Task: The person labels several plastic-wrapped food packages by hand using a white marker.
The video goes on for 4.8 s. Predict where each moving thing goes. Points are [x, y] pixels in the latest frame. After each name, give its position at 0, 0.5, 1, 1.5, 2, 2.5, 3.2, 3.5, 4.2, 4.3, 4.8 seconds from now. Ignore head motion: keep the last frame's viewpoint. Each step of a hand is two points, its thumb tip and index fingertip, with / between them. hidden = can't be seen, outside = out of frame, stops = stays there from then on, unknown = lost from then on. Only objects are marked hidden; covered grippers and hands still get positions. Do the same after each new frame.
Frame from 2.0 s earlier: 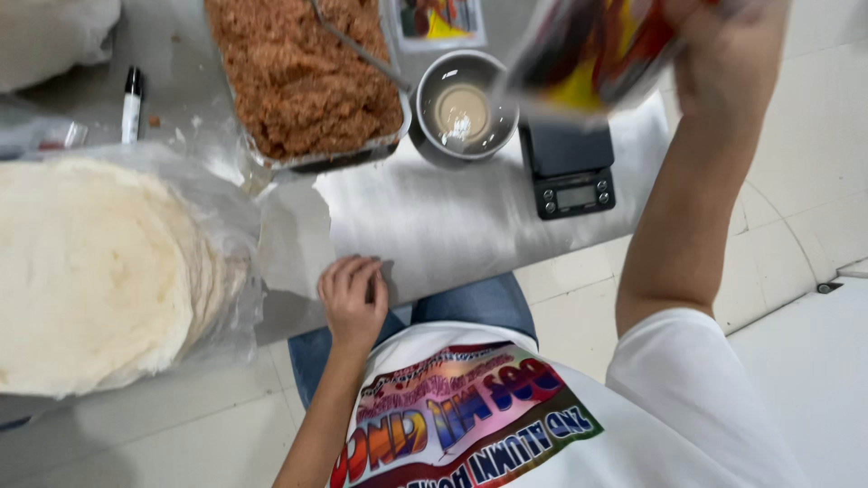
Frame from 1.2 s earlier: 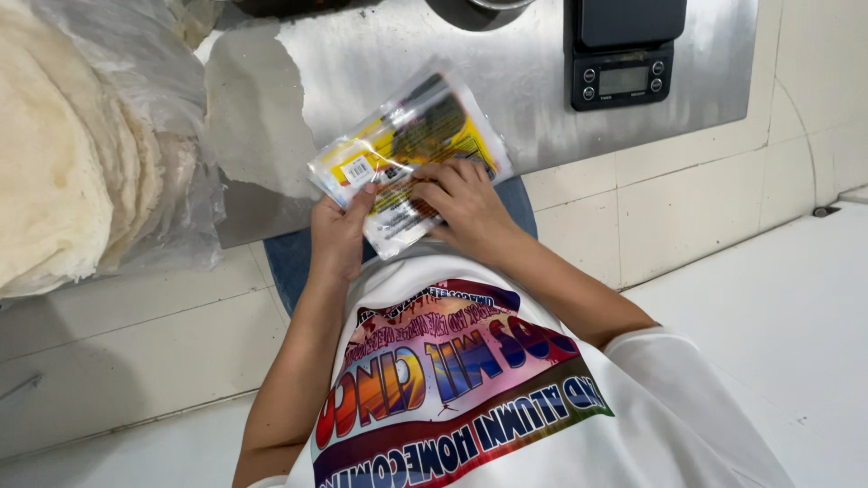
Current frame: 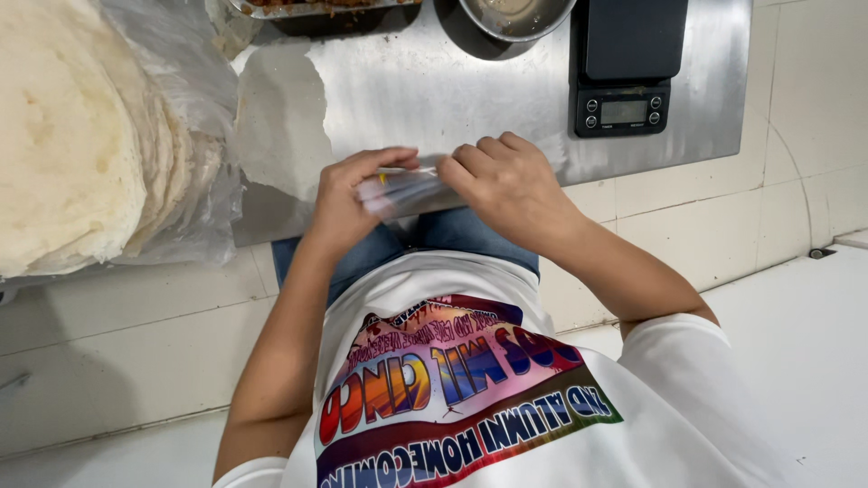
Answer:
stack of yellow printed plastic packages: [410, 190] [457, 178] [462, 162] [456, 148] [448, 143] [448, 136] [441, 138] [443, 132] [453, 143] [462, 129] [465, 129]
white marker: hidden hidden hidden hidden outside outside outside outside [385, 182] [443, 189] [562, 58]
black marker cap: outside outside outside outside outside outside hidden hidden [389, 154] [460, 169] [542, 35]
left hand: [422, 206]/[417, 151] [412, 188]/[415, 176] [412, 186]/[408, 152] outside outside outside outside outside [422, 189]/[405, 187] [465, 208]/[454, 181] [458, 205]/[440, 162]
right hand: [452, 166]/[453, 168] [485, 190]/[508, 155] [500, 159]/[510, 151] [512, 127]/[525, 120] [508, 124]/[518, 113] [508, 123]/[517, 110] [502, 118]/[514, 104] [506, 110]/[517, 98] [481, 175]/[513, 113] [448, 212]/[458, 156] [534, 55]/[547, 36]

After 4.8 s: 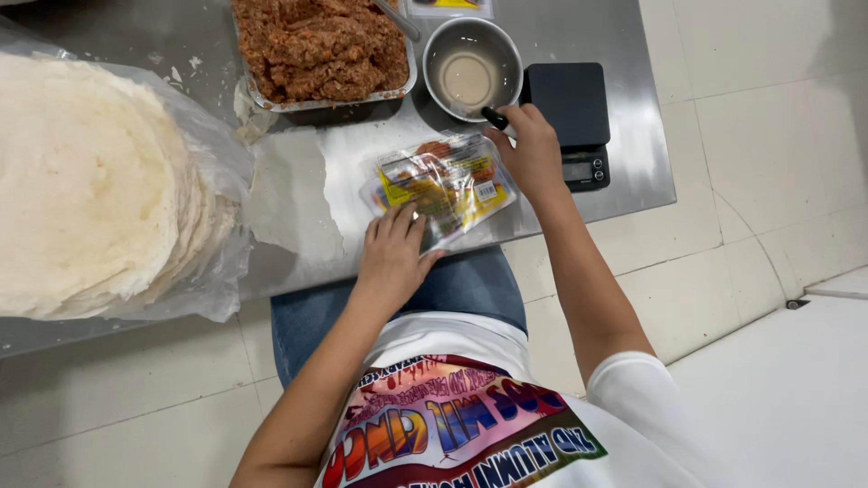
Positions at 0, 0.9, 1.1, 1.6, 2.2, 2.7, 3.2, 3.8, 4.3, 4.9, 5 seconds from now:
white marker: [513, 133] [461, 229] [487, 231] [616, 158] [509, 229] [469, 199] [466, 206] [467, 209] [479, 208] [537, 213] [540, 210]
black marker cap: [495, 118] hidden hidden hidden [292, 197] stops
left hand: [440, 252]/[422, 216] [442, 247]/[426, 233] [452, 257]/[438, 245] [366, 221]/[374, 219] [380, 168]/[369, 146] [408, 176]/[390, 165] [417, 180]/[395, 165] [418, 183]/[401, 171] [414, 180]/[405, 171] [408, 167]/[406, 156] [407, 168]/[405, 155]
right hand: [489, 130]/[497, 115] [472, 237]/[470, 211] [473, 217]/[470, 220] [695, 117]/[660, 155] [558, 220]/[488, 205] [491, 196]/[460, 184] [484, 205]/[458, 190] [484, 208]/[459, 192] [499, 210]/[473, 194] [562, 217]/[534, 195] [565, 217]/[538, 195]

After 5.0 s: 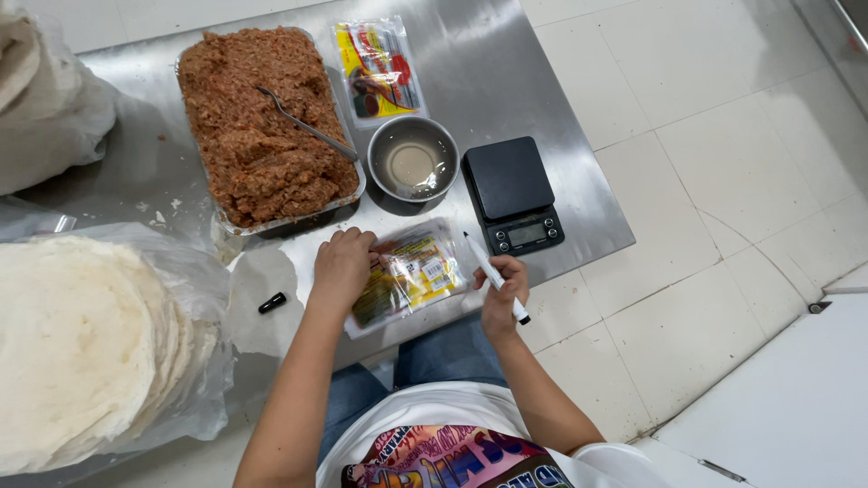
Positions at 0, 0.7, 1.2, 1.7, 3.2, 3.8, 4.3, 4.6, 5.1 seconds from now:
stack of yellow printed plastic packages: [404, 277] [400, 265] [400, 270] [392, 276] [392, 276] [371, 281] stops
white marker: [496, 278] [455, 285] [454, 280] [483, 279] [354, 244] [376, 253] [407, 289] [430, 288] [419, 304]
left hand: [375, 256]/[373, 244] [402, 247]/[390, 221] [399, 255]/[381, 228] [369, 353]/[357, 333] [377, 322]/[377, 311] [381, 329]/[379, 315] [376, 332]/[373, 320] [371, 336]/[368, 326] [368, 334]/[361, 328]
right hand: [518, 282]/[494, 262] [444, 289]/[447, 269] [444, 288]/[447, 269] [467, 272]/[480, 259] [361, 258]/[354, 240] [370, 258]/[350, 235] [397, 282]/[403, 268] [429, 269]/[414, 272] [394, 285]/[401, 299]

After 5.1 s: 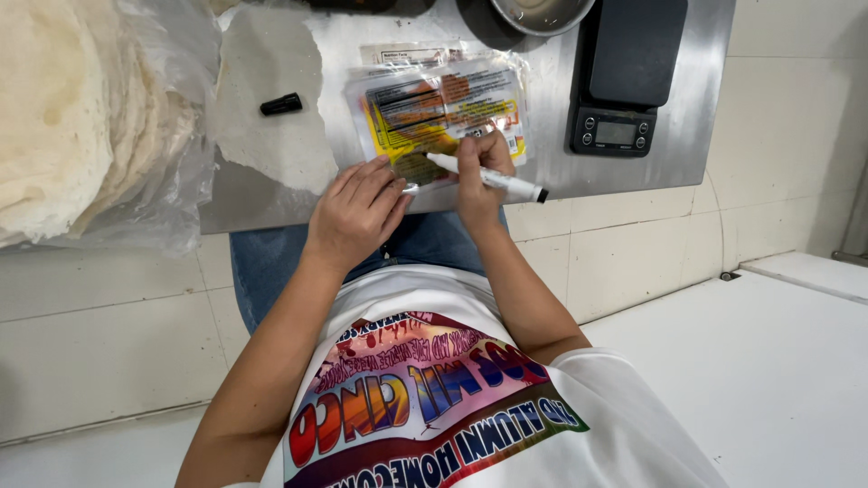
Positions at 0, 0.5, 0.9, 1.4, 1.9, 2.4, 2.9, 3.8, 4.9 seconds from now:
white marker: [488, 178] [481, 180] [515, 166] [498, 177] [499, 183] [503, 183] [497, 181] [494, 192] [531, 178]
left hand: [410, 193]/[403, 183] [408, 192]/[402, 187] [406, 189]/[401, 186] [407, 187]/[401, 184] [405, 188]/[400, 185] [402, 188]/[397, 186] [397, 188]/[396, 178] [380, 188]/[388, 163] [382, 185]/[394, 167]
right hand: [466, 143]/[464, 162] [461, 143]/[466, 170] [490, 131]/[493, 155] [473, 142]/[477, 168] [479, 146]/[482, 171] [486, 146]/[488, 172] [474, 145]/[480, 173] [472, 157]/[474, 179] [512, 141]/[514, 168]

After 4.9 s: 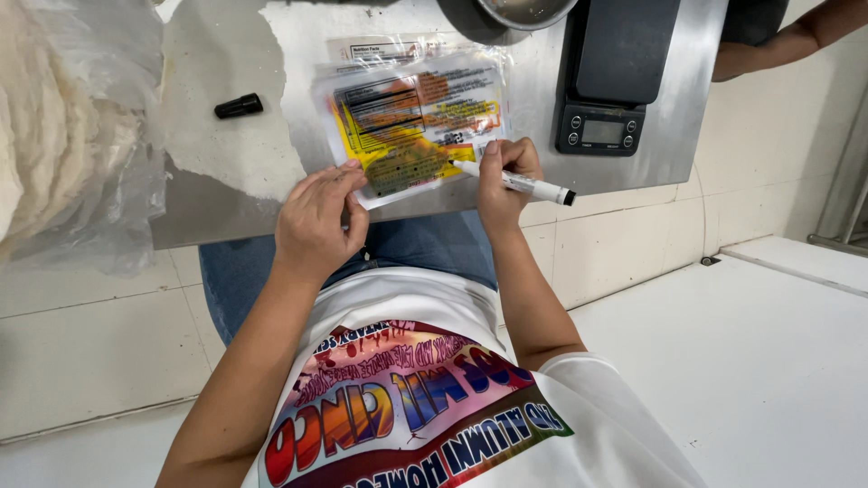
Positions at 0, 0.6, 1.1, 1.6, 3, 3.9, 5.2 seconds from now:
white marker: [513, 180] [513, 183] [513, 185] [524, 180] [519, 181] [558, 176] [450, 193]
left hand: [352, 192]/[363, 172] [352, 193]/[363, 176] [353, 193]/[363, 177] [352, 193]/[364, 177] [353, 193]/[364, 181] [344, 177]/[349, 162] [361, 114]/[363, 116]
right hand: [492, 141]/[495, 169] [494, 145]/[495, 173] [497, 143]/[497, 171] [505, 141]/[506, 167] [502, 141]/[502, 167] [548, 138]/[554, 162] [423, 154]/[435, 180]

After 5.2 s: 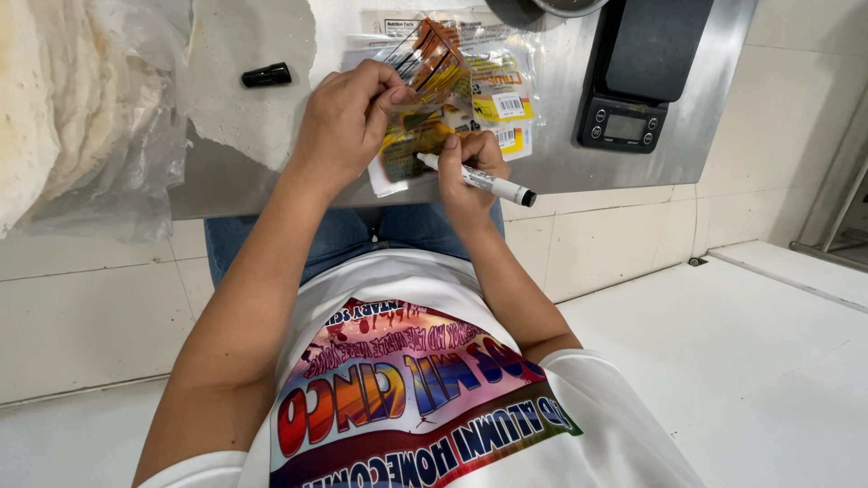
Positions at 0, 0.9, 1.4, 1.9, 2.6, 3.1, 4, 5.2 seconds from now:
white marker: [477, 179] [526, 176] [501, 181] [489, 190] [541, 176] [529, 177] [535, 178] [580, 180]
right hand: [454, 137]/[462, 165] [515, 136]/[509, 162] [490, 136]/[490, 165] [459, 152]/[471, 177] [521, 137]/[526, 165] [509, 138]/[516, 166] [517, 138]/[522, 166] [559, 132]/[559, 130]

